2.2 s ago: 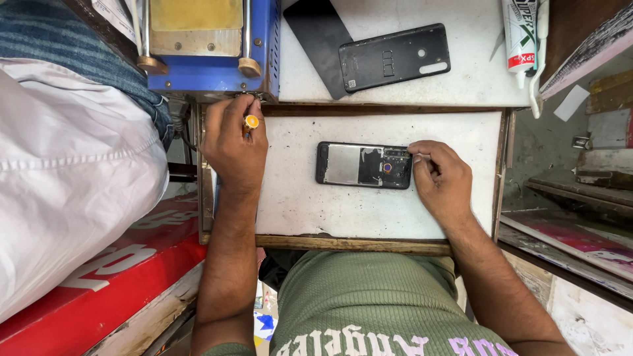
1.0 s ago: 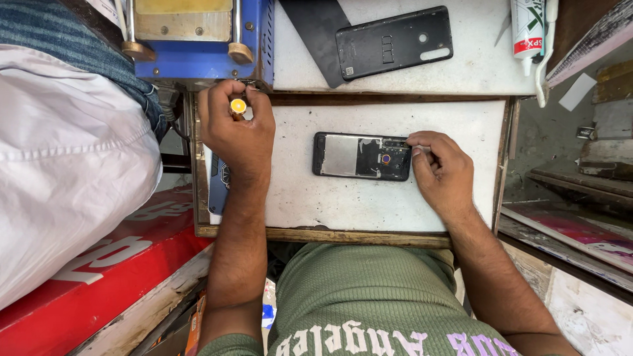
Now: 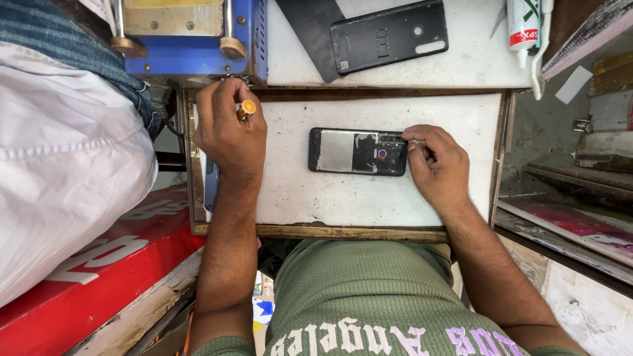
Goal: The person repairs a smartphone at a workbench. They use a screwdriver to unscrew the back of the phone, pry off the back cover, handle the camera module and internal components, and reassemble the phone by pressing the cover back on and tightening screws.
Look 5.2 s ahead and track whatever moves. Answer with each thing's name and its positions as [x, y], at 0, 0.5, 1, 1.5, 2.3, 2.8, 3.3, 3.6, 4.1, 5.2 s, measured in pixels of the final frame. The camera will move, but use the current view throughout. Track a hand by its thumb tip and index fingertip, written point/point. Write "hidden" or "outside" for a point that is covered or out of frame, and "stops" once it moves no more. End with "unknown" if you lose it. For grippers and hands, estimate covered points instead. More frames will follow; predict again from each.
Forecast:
gold precision screwdriver with orange tip: [245, 110] [239, 126] [257, 117] [235, 119] [266, 119] [263, 144] [251, 130] [256, 129] [340, 133] [378, 149]
left hand: [242, 84]/[234, 80] [248, 97]/[242, 91] [249, 92]/[242, 91] [248, 95]/[242, 94] [256, 88]/[254, 88] [274, 150]/[277, 129] [267, 119]/[215, 94] [271, 119]/[225, 94] [352, 128]/[313, 91] [401, 152]/[379, 116]
right hand: [414, 145]/[406, 138] [426, 151]/[419, 144] [425, 156]/[417, 148] [433, 157]/[426, 148] [431, 157]/[423, 149] [429, 154]/[422, 146] [435, 150]/[428, 138] [440, 147]/[433, 137] [426, 158]/[430, 140] [408, 171]/[423, 147]

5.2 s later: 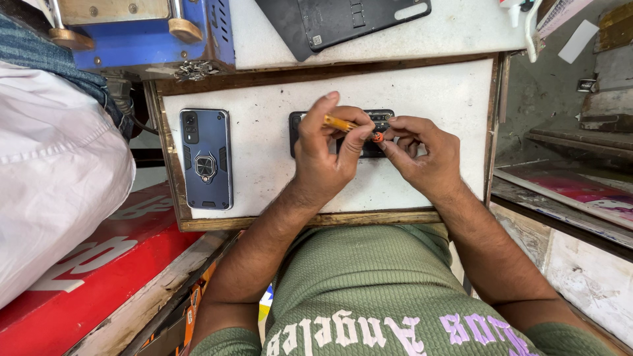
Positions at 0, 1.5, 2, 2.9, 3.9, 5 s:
gold precision screwdriver with orange tip: [348, 127] [346, 122] [372, 116] hidden hidden hidden
left hand: [367, 128]/[338, 97] [367, 121]/[338, 97] [391, 123]/[376, 90] [390, 140]/[434, 125] [401, 137]/[430, 109] [379, 134]/[419, 129]
right hand: [382, 144]/[394, 120] [399, 134]/[418, 106] [465, 107]/[452, 115] [471, 104]/[451, 108] [455, 103]/[435, 112] [418, 107]/[405, 111]

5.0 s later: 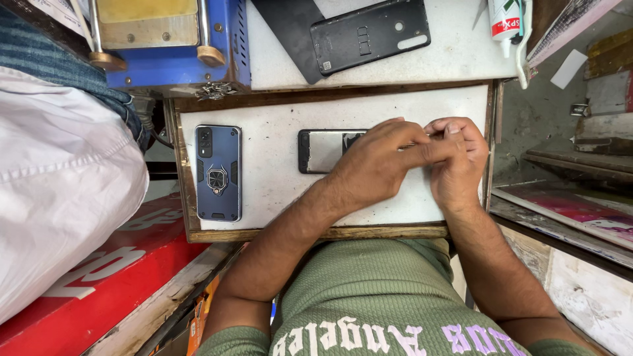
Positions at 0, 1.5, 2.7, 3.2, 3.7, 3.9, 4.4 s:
gold precision screwdriver with orange tip: hidden [423, 122] [402, 132] stops
black phone back cover: [370, 36] [370, 36] [369, 16] [332, 52] [372, 98] [371, 105] [388, 97]
left hand: [417, 151]/[461, 145] [265, 144]/[246, 118] [330, 72]/[327, 50] [288, 127]/[287, 97] [310, 146]/[308, 136] [315, 144]/[314, 143] [329, 137]/[331, 130]
right hand: [453, 125]/[439, 129] [437, 141]/[441, 126] outside [378, 196]/[371, 183] [344, 121]/[342, 111] [333, 136]/[333, 137] [349, 121]/[346, 124]

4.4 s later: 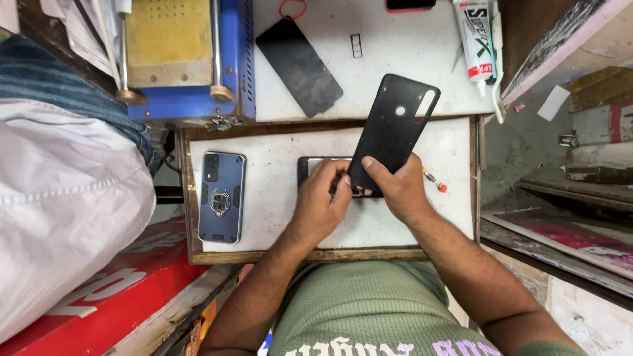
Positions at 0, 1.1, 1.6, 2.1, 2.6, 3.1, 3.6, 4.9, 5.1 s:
black phone back cover: [394, 133] [377, 145] [376, 145] [380, 145] [387, 141] [378, 149] [355, 171] [351, 207] [352, 206]
left hand: [347, 177]/[348, 170] [343, 162]/[339, 170] [341, 158]/[336, 167] [341, 166]/[338, 170] [344, 172]/[344, 170] [308, 151]/[307, 145] [330, 172]/[332, 160] [333, 181]/[333, 178] [333, 181]/[332, 179]
right hand: [365, 161]/[363, 164] [350, 174]/[351, 166] [348, 174]/[347, 169] [351, 173]/[353, 166] [358, 171]/[357, 169] [359, 179]/[357, 170] [352, 184]/[349, 173] [346, 188]/[348, 183] [346, 188]/[347, 183]

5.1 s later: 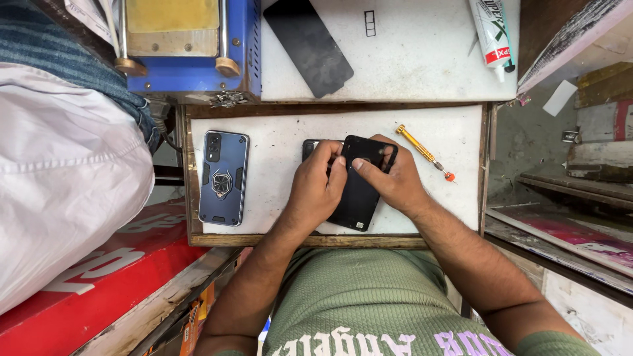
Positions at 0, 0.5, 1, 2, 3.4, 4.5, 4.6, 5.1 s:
black phone back cover: [361, 184] [358, 187] [353, 191] [349, 191] [366, 216] [371, 221] stops
left hand: [343, 156]/[342, 154] [334, 151]/[335, 145] [336, 143]/[333, 150] [332, 147]/[331, 149] [342, 180]/[330, 180] [348, 183]/[341, 183] [341, 189]/[339, 185] [349, 182]/[340, 184]
right hand: [355, 165]/[357, 161] [353, 172]/[349, 163] [347, 176]/[345, 169] [344, 178]/[345, 174] [349, 192]/[361, 200] [352, 200]/[374, 206] [353, 200]/[372, 207] [350, 202]/[364, 207]

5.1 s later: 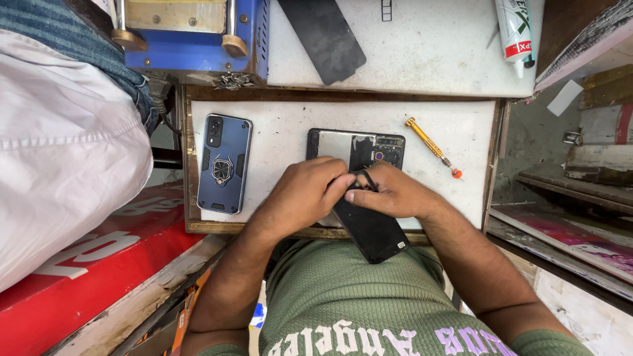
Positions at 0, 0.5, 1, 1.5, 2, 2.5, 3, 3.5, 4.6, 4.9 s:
black phone back cover: [368, 218] [387, 161] [399, 132] [406, 135] [380, 148] [384, 144] [385, 144] [344, 157] [391, 151] [393, 155]
left hand: [351, 178]/[342, 180] [348, 180]/[351, 171] [353, 169]/[353, 162] [358, 165]/[356, 165] [357, 140]/[348, 147] [353, 139]/[353, 135] [351, 155]/[357, 135] [301, 152]/[303, 143] [362, 150]/[359, 151] [366, 152]/[366, 145]
right hand: [351, 198]/[364, 202] [401, 133]/[392, 139] [386, 148]/[377, 146] [388, 152]/[380, 153] [367, 165]/[361, 162] [367, 162]/[362, 161] [373, 158]/[367, 156] [408, 147]/[402, 116] [383, 153]/[378, 148] [387, 153]/[383, 147]

